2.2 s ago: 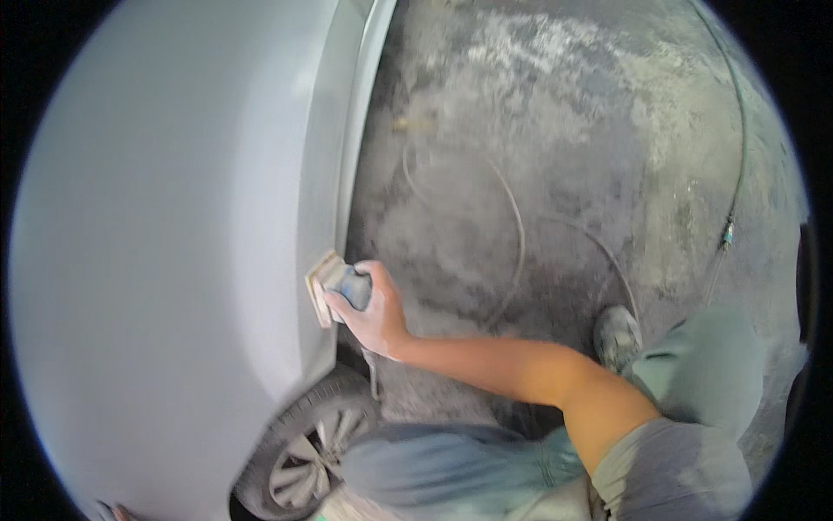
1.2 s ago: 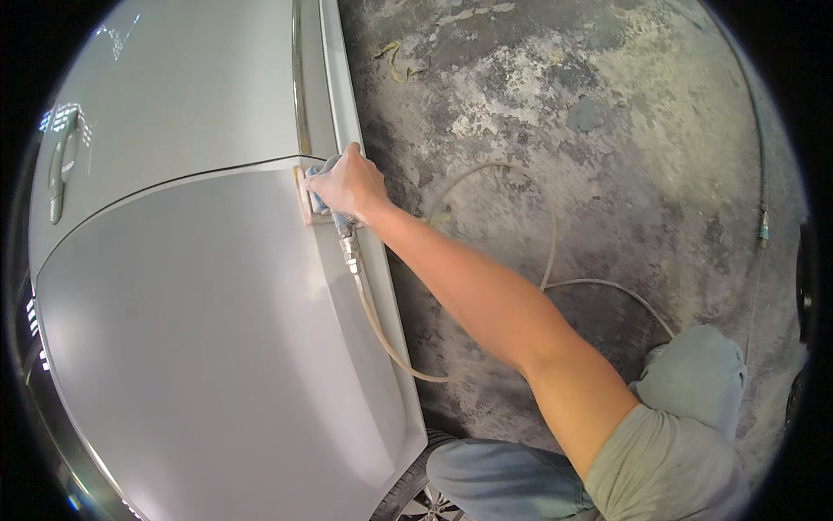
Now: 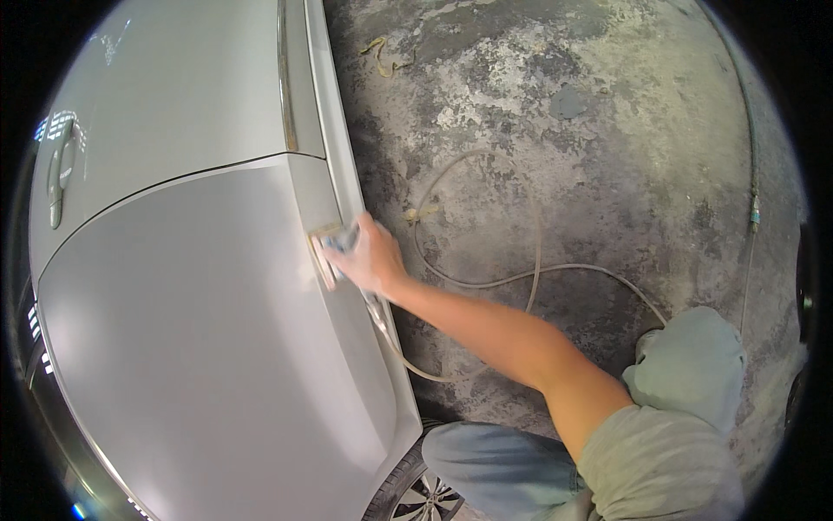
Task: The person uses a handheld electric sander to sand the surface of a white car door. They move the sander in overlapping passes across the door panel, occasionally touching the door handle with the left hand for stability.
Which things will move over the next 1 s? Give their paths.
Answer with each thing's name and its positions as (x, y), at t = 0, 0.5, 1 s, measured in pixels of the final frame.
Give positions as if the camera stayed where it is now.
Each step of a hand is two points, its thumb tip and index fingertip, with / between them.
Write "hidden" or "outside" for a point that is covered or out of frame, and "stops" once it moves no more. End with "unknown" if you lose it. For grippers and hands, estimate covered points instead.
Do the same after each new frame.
handheld rectangular sander with hose: (335, 251) (326, 186) (375, 325)
right hand: (323, 245)/(354, 226) (314, 177)/(345, 163) (368, 330)/(388, 307)

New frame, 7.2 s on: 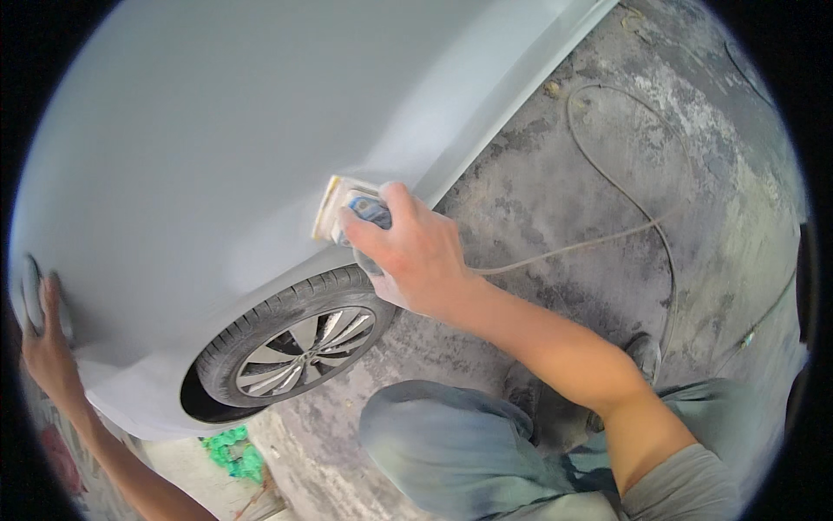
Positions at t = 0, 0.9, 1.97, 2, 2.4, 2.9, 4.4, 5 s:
handheld rectangular sander with hose: (354, 214) (274, 234) (202, 278) (192, 283) (256, 241) (243, 262) (303, 241) (306, 224)
white rear car door: (247, 130) (200, 124) (209, 136) (214, 134) (204, 127) (206, 130) (207, 122) (213, 128)
left hand: (46, 302)/(36, 273) (84, 225)/(52, 243) (85, 227)/(57, 233) (84, 227)/(57, 231) (90, 233)/(58, 231) (90, 234)/(60, 235) (88, 231)/(55, 227) (89, 239)/(53, 232)
right hand: (376, 255)/(355, 234) (290, 260)/(272, 238) (239, 299)/(214, 294) (228, 310)/(202, 308) (281, 265)/(253, 253) (273, 286)/(241, 280) (325, 263)/(285, 241) (322, 252)/(311, 221)

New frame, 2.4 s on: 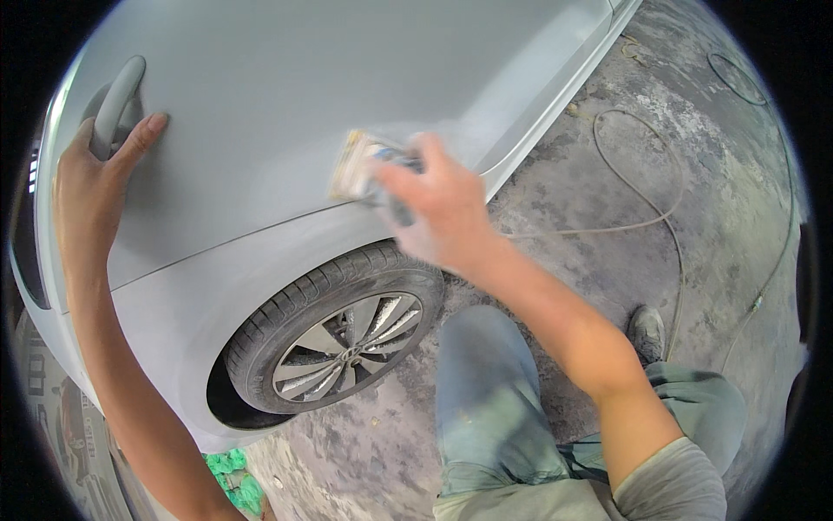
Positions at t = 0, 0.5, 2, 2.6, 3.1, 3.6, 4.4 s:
handheld rectangular sander with hose: (372, 172) (353, 191) (412, 185) (411, 174) (253, 217) (244, 222) (234, 210)
white rear car door: (332, 65) (334, 68) (327, 67) (333, 72) (230, 31) stops
left hand: (160, 134)/(107, 137) (159, 135)/(108, 142) (151, 141)/(102, 138) (149, 149)/(100, 139) (149, 249)/(127, 255) (271, 291)/(312, 240) (249, 254)/(300, 209)
right hand: (390, 203)/(371, 180) (377, 225)/(351, 207) (425, 213)/(401, 178) (420, 205)/(421, 169) (285, 252)/(252, 234) (282, 271)/(231, 236) (265, 242)/(220, 199)

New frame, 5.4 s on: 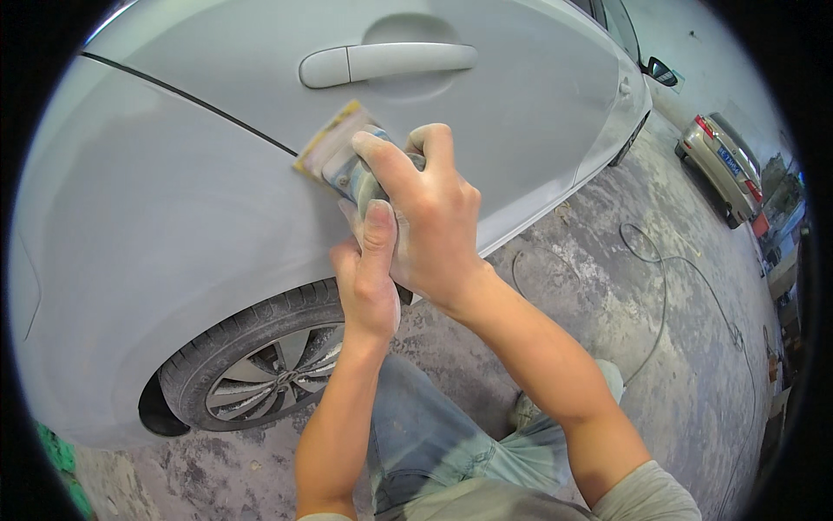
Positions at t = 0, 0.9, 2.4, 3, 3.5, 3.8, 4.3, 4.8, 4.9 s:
handheld rectangular sander with hose: (349, 159) (424, 222) (351, 144) (353, 136) (291, 137) (373, 131) (373, 163) (324, 158) (309, 146)
left hand: (362, 203)/(393, 186) (446, 249)/(444, 253) (360, 191)/(393, 185) (346, 164)/(379, 195) (269, 172)/(308, 188) (364, 147)/(379, 207) (381, 191)/(394, 239) (318, 186)/(343, 253) (304, 186)/(339, 239)
right hand: (367, 208)/(365, 149) (421, 245)/(433, 204) (371, 193)/(387, 142) (357, 183)/(403, 119) (289, 196)/(335, 137) (366, 162)/(414, 127) (371, 199)/(408, 153) (324, 207)/(360, 148) (329, 208)/(360, 148)

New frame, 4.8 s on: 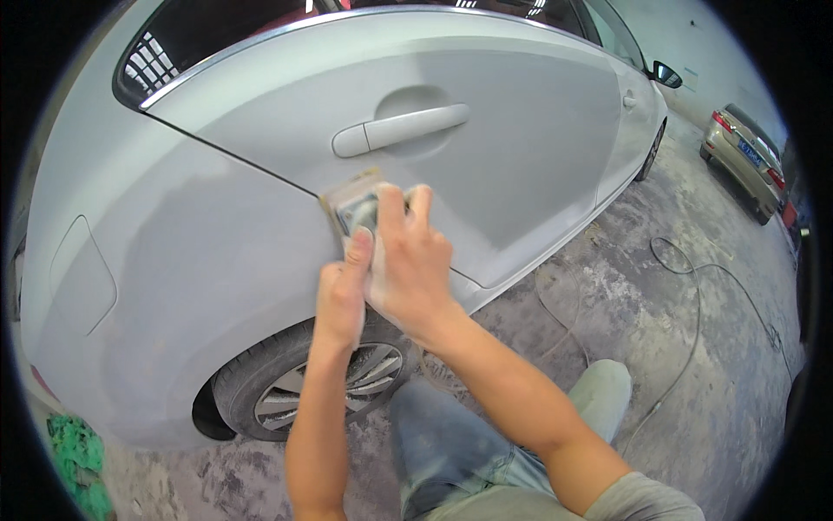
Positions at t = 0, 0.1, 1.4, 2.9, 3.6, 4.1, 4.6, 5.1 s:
handheld rectangular sander with hose: (357, 206) (345, 197) (394, 222) (451, 225) (417, 175) (418, 178) (415, 181) (457, 207)
left hand: (354, 228)/(376, 279) (343, 228)/(372, 268) (401, 257)/(422, 269) (460, 261)/(455, 268) (411, 214)/(426, 214) (415, 213)/(430, 219) (414, 218)/(423, 213) (470, 229)/(471, 245)
right hand: (359, 243)/(382, 197) (363, 244)/(383, 197) (405, 262)/(415, 212) (454, 243)/(471, 210) (429, 212)/(441, 169) (428, 213)/(441, 171) (431, 216)/(438, 175) (468, 227)/(471, 193)

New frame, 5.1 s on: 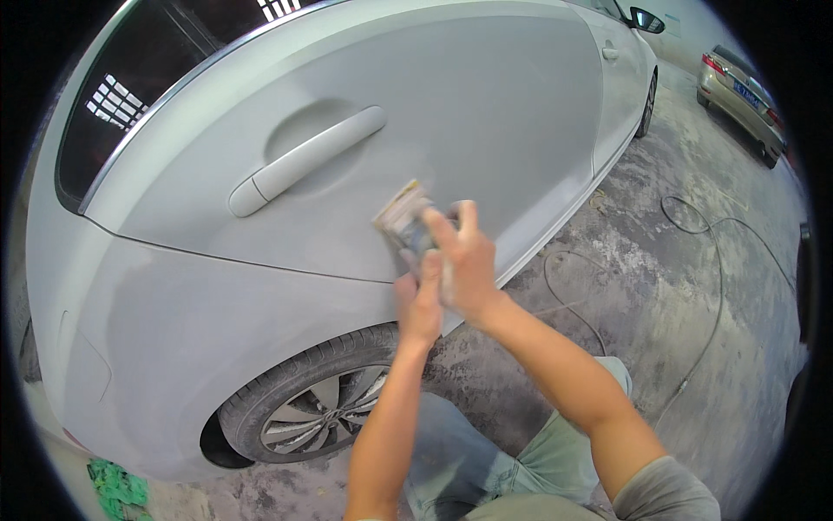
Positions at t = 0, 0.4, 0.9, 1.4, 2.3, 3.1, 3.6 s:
handheld rectangular sander with hose: (409, 221) (405, 241) (397, 239) (410, 250) (428, 190) (380, 234) (364, 265)
left hand: (425, 246)/(439, 256) (427, 260)/(444, 272) (417, 263)/(436, 275) (431, 278)/(446, 285) (380, 310)/(365, 277) (319, 337)/(295, 276) (262, 248)/(231, 192)
right hand: (423, 243)/(418, 204) (411, 255)/(407, 218) (400, 262)/(398, 223) (416, 273)/(416, 238) (428, 224)/(440, 186) (382, 274)/(386, 234) (371, 295)/(369, 260)

